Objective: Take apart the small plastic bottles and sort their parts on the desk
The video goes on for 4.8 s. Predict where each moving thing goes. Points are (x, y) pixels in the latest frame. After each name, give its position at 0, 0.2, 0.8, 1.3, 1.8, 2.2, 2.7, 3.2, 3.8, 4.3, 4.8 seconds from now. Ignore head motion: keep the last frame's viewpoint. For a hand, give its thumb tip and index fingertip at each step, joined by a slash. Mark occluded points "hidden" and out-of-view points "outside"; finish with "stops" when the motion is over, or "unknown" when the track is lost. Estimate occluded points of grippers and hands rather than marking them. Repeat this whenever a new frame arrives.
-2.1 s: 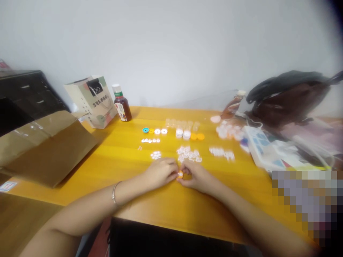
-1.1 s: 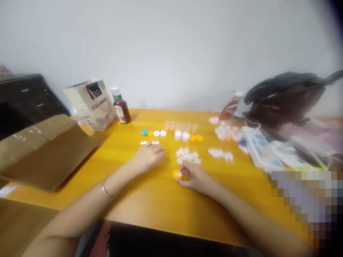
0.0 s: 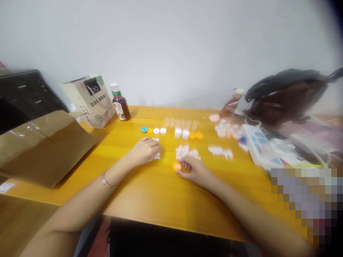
left hand: (158, 151)/(160, 150) (166, 158)/(168, 156) (178, 170)/(178, 169) (178, 168)/(179, 167) (178, 168)/(175, 168) (170, 158)/(168, 160) (154, 149)/(151, 151) (154, 148)/(160, 147) (151, 150)/(159, 153) (175, 169)/(175, 167) (173, 167)/(173, 166)

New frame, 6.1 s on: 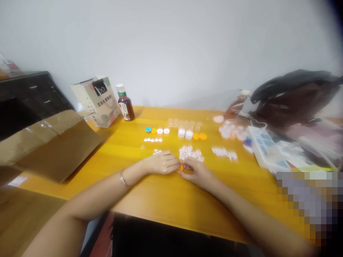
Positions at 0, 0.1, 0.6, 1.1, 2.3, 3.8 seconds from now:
orange bottle cap: (181, 168) (180, 168) (181, 167) (180, 168) (179, 167) (155, 129)
left hand: (175, 167)/(176, 166) (175, 167)/(176, 167) (174, 167)/(176, 167) (178, 165)/(178, 165) (143, 145)/(143, 147) (156, 132)/(155, 127)

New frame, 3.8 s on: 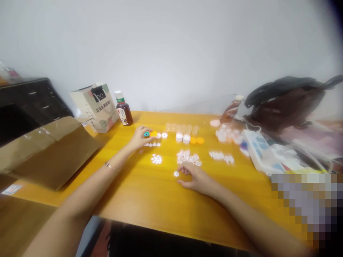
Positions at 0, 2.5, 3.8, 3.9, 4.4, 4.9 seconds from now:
clear small bottle body: hidden (216, 138) (178, 174) (177, 174) (177, 173) (175, 171)
white bottle cap: hidden (214, 139) (177, 176) (177, 176) (176, 175) (175, 173)
left hand: (154, 137)/(153, 132) (170, 158)/(171, 159) (172, 189)/(175, 177) (177, 187)/(175, 177) (178, 181)/(171, 175) (173, 180)/(169, 174)
right hand: (181, 181)/(179, 174) (216, 137)/(219, 133) (174, 179)/(178, 173) (174, 180)/(179, 175) (171, 176)/(181, 179) (171, 174)/(177, 178)

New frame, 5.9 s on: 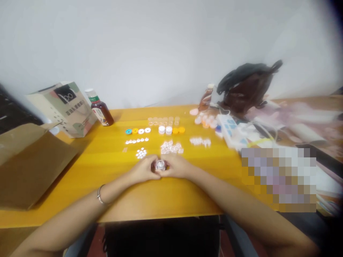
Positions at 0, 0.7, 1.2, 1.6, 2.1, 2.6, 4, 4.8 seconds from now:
clear small bottle body: (161, 165) (161, 164) (160, 166) (158, 166) (159, 165) (160, 165) (161, 165) (185, 124)
right hand: (160, 171)/(163, 167) (158, 169)/(159, 163) (155, 174)/(160, 157) (161, 173)/(157, 161) (157, 169)/(160, 162) (155, 171)/(161, 159) (156, 170)/(160, 164) (183, 124)/(187, 123)

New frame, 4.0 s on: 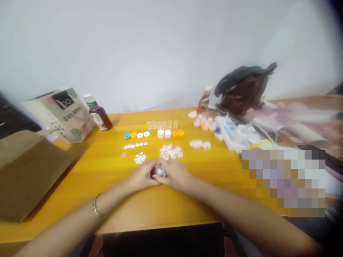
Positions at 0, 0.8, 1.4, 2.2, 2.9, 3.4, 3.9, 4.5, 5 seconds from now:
clear small bottle body: (161, 171) (184, 127) (181, 120) (148, 126) (144, 126) stops
white bottle insert: hidden (161, 172) (161, 173) (161, 173) (161, 174) (159, 173) (165, 165) (160, 161) (160, 161)
left hand: (161, 179)/(160, 172) (163, 182)/(158, 174) (163, 183)/(158, 174) (163, 183)/(158, 173) (163, 183)/(158, 174) (161, 181)/(155, 176) (165, 186)/(157, 175) (159, 164)/(163, 156) (159, 165)/(162, 158)
right hand: (156, 176)/(159, 169) (182, 127)/(185, 126) (180, 121)/(180, 120) (152, 129)/(150, 124) (159, 152)/(161, 155) (159, 176)/(160, 177) (163, 168)/(164, 168) (161, 162)/(161, 168) (161, 160)/(160, 163)

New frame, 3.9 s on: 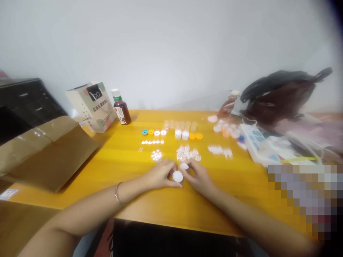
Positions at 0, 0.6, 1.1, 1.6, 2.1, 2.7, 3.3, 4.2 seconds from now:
white bottle insert: (184, 166) (180, 161) (179, 161) (181, 164) (180, 160) (173, 154) (173, 153) (180, 163)
left hand: (182, 187)/(174, 174) (178, 164)/(182, 157) (178, 165)/(181, 158) (178, 168)/(183, 163) (177, 164)/(181, 159) (171, 158)/(177, 150) (172, 157)/(175, 150) (177, 162)/(179, 167)
right hand: (182, 168)/(183, 169) (181, 162)/(180, 168) (181, 161)/(179, 164) (183, 163)/(178, 165) (182, 158)/(182, 160) (194, 147)/(194, 150) (192, 149)/(192, 151) (182, 165)/(183, 168)

